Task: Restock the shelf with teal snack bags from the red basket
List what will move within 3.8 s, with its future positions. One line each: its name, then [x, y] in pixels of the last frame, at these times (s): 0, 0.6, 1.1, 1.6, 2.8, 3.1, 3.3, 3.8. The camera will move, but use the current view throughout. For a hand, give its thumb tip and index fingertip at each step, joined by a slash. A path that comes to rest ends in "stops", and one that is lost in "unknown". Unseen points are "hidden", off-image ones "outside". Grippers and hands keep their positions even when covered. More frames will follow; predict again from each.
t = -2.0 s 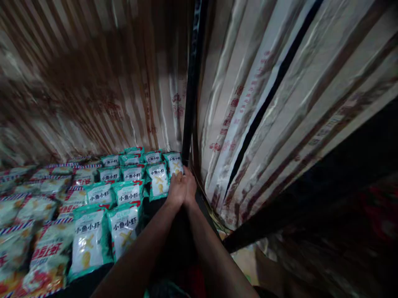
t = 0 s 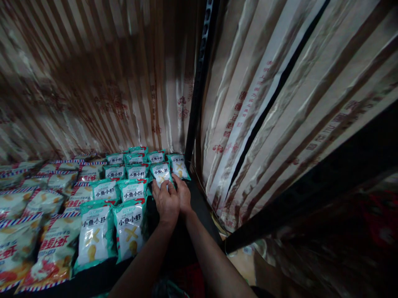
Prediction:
teal snack bag: [162, 177] [181, 181] [181, 177] [180, 173] stops
left hand: [170, 185]/[169, 182] [185, 190]/[180, 184] [184, 187]/[181, 181] [183, 183]/[178, 176] [182, 188]/[178, 177] [182, 189]/[177, 179] [181, 192]/[176, 181] [179, 199]/[179, 191]
right hand: [172, 184]/[171, 175] [189, 189]/[191, 181] [187, 187]/[191, 177] [186, 182]/[190, 172] [187, 189]/[190, 175] [187, 190]/[189, 176] [186, 192]/[189, 177] [184, 200]/[183, 183]

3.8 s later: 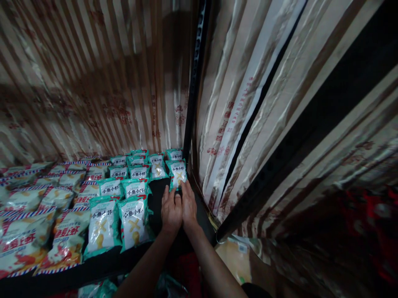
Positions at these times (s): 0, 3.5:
left hand: [177, 195]/[177, 188] outside
right hand: [181, 196]/[181, 181] [154, 287]/[148, 269]

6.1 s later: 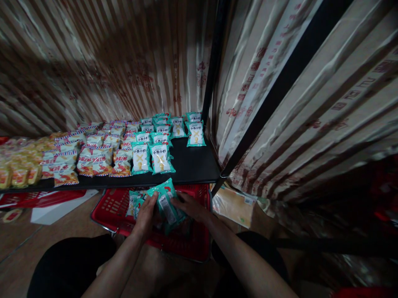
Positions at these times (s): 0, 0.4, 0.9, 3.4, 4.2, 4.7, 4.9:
teal snack bag: [166, 204] [168, 203] [166, 207] [167, 191] [187, 163] [191, 158] [191, 156]
left hand: [160, 195]/[161, 197] [168, 202]/[165, 208] [164, 208]/[159, 214] [160, 194]/[163, 197] [180, 163]/[179, 162] [184, 156]/[183, 156] [184, 155]/[184, 154]
right hand: [170, 200]/[166, 198] [172, 198]/[172, 201] [174, 204]/[175, 194] [176, 198]/[174, 183] [195, 172]/[195, 166] [199, 167]/[203, 157] [198, 167]/[203, 156]

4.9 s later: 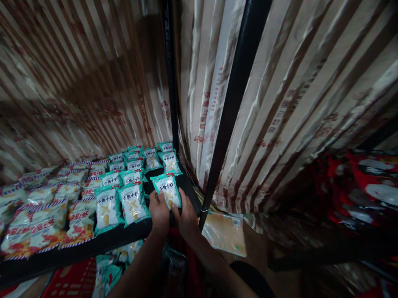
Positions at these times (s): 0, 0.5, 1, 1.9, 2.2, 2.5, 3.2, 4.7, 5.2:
teal snack bag: [167, 192] [170, 183] [173, 174] [173, 171] [174, 169] [175, 169] [177, 169] stops
left hand: [160, 192]/[159, 191] [164, 185]/[162, 183] [170, 185]/[164, 178] [172, 178]/[167, 173] [174, 177]/[167, 172] [172, 175]/[166, 170] [174, 172]/[167, 167] [169, 160]/[165, 156] [168, 169]/[163, 166]
right hand: [176, 204]/[180, 189] [179, 195]/[180, 181] [180, 184]/[182, 171] [178, 181]/[179, 171] [178, 180]/[179, 171] [180, 179]/[180, 171] [182, 180]/[184, 170] [183, 182]/[184, 168] [183, 183]/[185, 169]

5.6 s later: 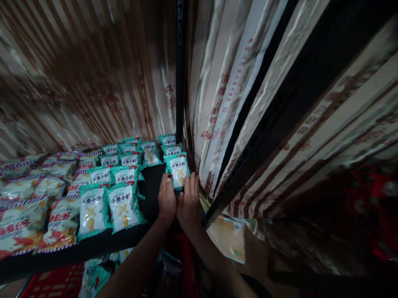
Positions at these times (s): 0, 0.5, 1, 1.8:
left hand: [167, 181]/[167, 174] [169, 207]/[174, 198] [148, 254]/[155, 241] unknown
right hand: [183, 192]/[186, 175] [178, 217]/[173, 204] [154, 248]/[145, 245] [158, 270]/[159, 261]

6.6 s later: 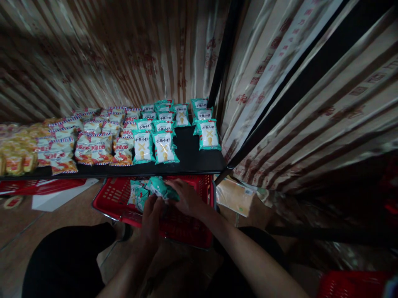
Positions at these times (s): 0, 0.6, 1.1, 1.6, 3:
teal snack bag: [162, 190] [155, 197] [158, 199] [170, 190] [191, 151]
left hand: [159, 198]/[157, 194] [157, 206]/[155, 194] unknown
right hand: [168, 201]/[165, 183] [168, 210]/[160, 194] [166, 220]/[164, 190] [185, 206]/[181, 189] [203, 160]/[202, 150]

